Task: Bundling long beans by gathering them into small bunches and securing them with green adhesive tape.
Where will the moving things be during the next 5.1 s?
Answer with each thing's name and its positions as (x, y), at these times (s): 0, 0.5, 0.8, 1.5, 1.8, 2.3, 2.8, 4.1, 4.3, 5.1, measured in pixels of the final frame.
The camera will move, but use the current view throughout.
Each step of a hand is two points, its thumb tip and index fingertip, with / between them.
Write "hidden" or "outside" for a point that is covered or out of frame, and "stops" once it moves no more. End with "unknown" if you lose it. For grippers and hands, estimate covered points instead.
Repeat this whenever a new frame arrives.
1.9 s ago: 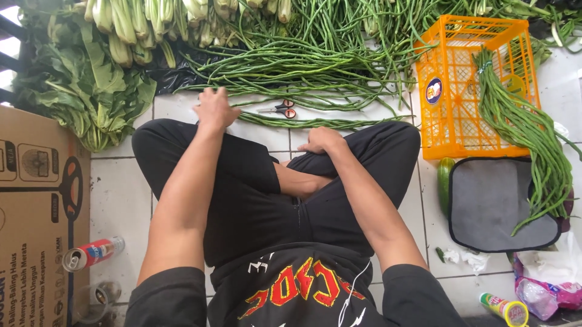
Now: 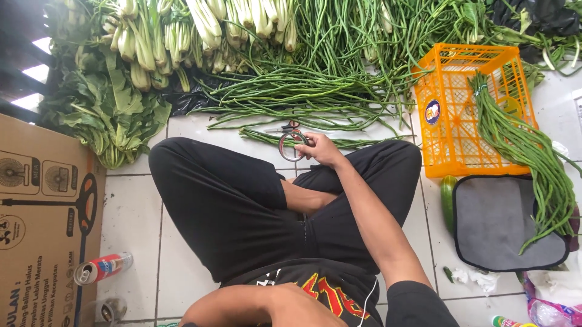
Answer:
roll of green tape: (292, 145) (294, 145) (293, 142) (290, 134) (294, 128) (295, 125) (292, 120) (288, 123) (289, 124) (293, 118)
left hand: outside (301, 326)/(308, 308) (321, 168)/(321, 133) (299, 152)/(283, 118) (299, 143)/(282, 118) (288, 126)/(286, 117) (280, 121)/(281, 120) (270, 118)/(280, 120) (270, 118)/(281, 121) (280, 123)/(282, 126)
right hand: (298, 148)/(296, 142) (298, 146)/(297, 140) (297, 146)/(297, 134) (296, 142)/(301, 120) (303, 132)/(306, 118) (307, 121)/(306, 120) (306, 124)/(307, 118) (298, 130)/(294, 119) (300, 128)/(294, 119) (313, 120)/(317, 100)

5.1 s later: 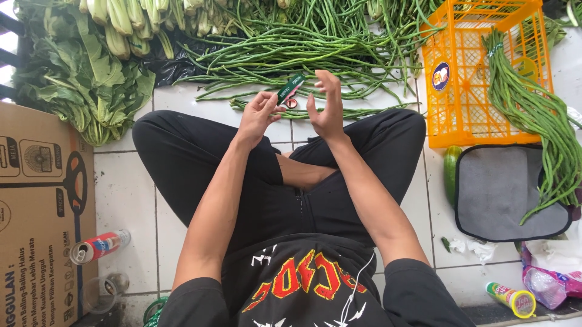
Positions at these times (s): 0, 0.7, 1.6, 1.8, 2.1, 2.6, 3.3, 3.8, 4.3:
roll of green tape: (289, 90) (287, 92) (281, 102) (281, 103) (280, 105) (281, 109) stops
left hand: (275, 97)/(277, 100) (286, 104)/(276, 102) (293, 116)/(268, 78) (292, 119)/(272, 82) (295, 121)/(275, 87) (292, 126)/(275, 98) (292, 126)/(275, 93) (292, 127)/(284, 92) (290, 127)/(285, 97)
right hand: (311, 93)/(316, 70) (306, 94)/(311, 79) (295, 99)/(296, 92) (296, 99)/(295, 86) (294, 102)/(293, 90) (294, 103)/(291, 91) (294, 105)/(292, 84) (294, 105)/(291, 88) (294, 107)/(288, 92)

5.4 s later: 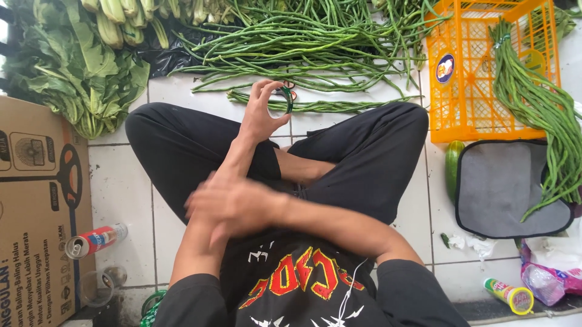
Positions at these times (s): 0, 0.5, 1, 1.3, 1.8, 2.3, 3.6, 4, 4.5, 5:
roll of green tape: (281, 101) (281, 102) (282, 102) (282, 104) (284, 105) (283, 114) (290, 124) stops
left hand: (289, 117)/(282, 83) (289, 118)/(281, 83) (290, 119)/(283, 84) (290, 121)/(284, 86) (291, 123)/(286, 90) (290, 133)/(287, 100) (298, 134)/(296, 103) (300, 133)/(297, 105) (300, 133)/(300, 103) (300, 128)/(295, 107)
right hand: (206, 241)/(189, 209) (300, 96)/(297, 72) (291, 99)/(290, 83) (293, 97)/(291, 83) (295, 103)/(290, 85) (293, 112)/(292, 90) (295, 104)/(300, 94) (299, 97)/(308, 93) (295, 100)/(302, 87) (300, 93)/(303, 93)

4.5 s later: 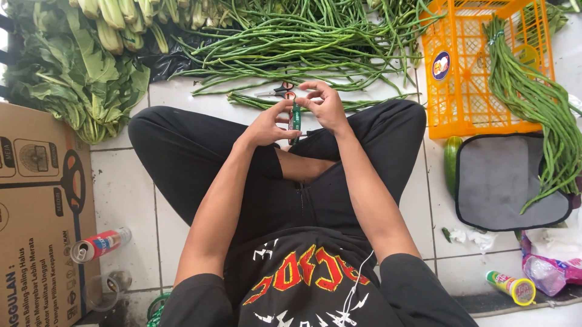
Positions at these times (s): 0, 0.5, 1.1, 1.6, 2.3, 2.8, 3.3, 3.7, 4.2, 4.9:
left hand: (299, 133)/(299, 103) (300, 128)/(295, 108) (300, 134)/(299, 104) (297, 133)/(303, 109) (293, 130)/(300, 108) (297, 133)/(293, 97) (289, 131)/(291, 109) (288, 127)/(293, 103) (291, 127)/(295, 103) (294, 126)/(301, 109)
right hand: (294, 101)/(300, 88) (298, 94)/(302, 94) (302, 91)/(305, 92) (302, 92)/(304, 92) (301, 88)/(302, 88) (300, 89)/(301, 88) (296, 91)/(297, 89) stops

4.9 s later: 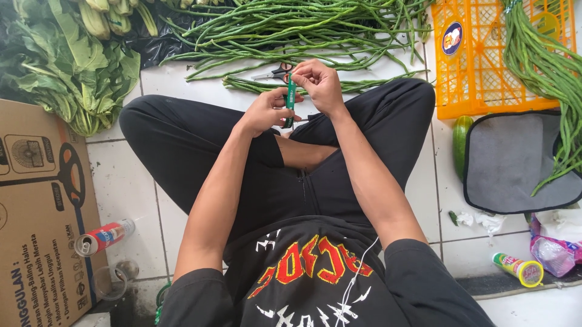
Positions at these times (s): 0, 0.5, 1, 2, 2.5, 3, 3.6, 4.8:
roll of green tape: (287, 112) (290, 113) (289, 115) (284, 116) (282, 109) (281, 109) (278, 104) (282, 107)
scissors with black and orange handles: (277, 73) (277, 73) (277, 73) (277, 73) hidden hidden (312, 81) (306, 95)
left hand: (292, 113)/(298, 94) (293, 116)/(300, 96) (292, 113)/(299, 95) (289, 113)/(291, 81) (285, 108)/(280, 73) (285, 111)/(283, 74) (280, 108)/(279, 70) (286, 112)/(289, 75)
right hand: (291, 77)/(294, 76) (294, 78)/(296, 78) (295, 77)/(296, 75) (287, 70)/(289, 75) (290, 80)/(284, 71) (292, 75)/(288, 69) (323, 97)/(318, 78) (321, 101)/(310, 89)

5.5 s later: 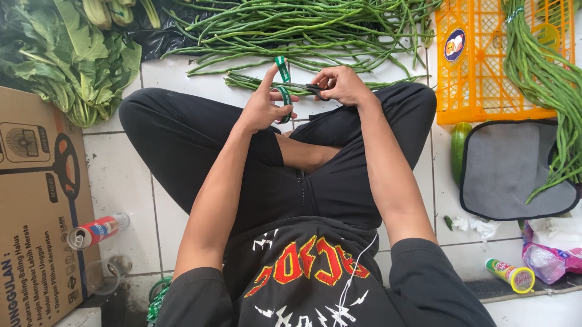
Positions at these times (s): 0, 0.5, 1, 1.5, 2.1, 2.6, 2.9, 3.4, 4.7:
roll of green tape: (283, 104) (283, 102) (283, 101) (286, 108) (287, 111) (286, 112) (255, 92) hidden (205, 92)
scissors with black and orange handles: (309, 88) (310, 86) (312, 80) (299, 68) stops
strip of green tape: (282, 69) (276, 62) (273, 60) (285, 71) (296, 86) (296, 80) (317, 51) (314, 56) (285, 73)
left hand: (287, 109)/(281, 62) (287, 107)/(272, 59) (286, 104)/(269, 55) (290, 111)/(286, 69) (288, 123)/(294, 81) (285, 121)/(287, 71) (254, 109)/(251, 64) (206, 94)/(206, 89) (270, 72)/(285, 38)
right hand: (323, 97)/(313, 85) (322, 96)/(313, 83) (323, 87)/(323, 83) (307, 81)/(305, 82) (300, 78)/(304, 53) (302, 74)/(307, 59) (329, 51)/(342, 37) (326, 55)/(340, 37) (282, 89)/(285, 73)

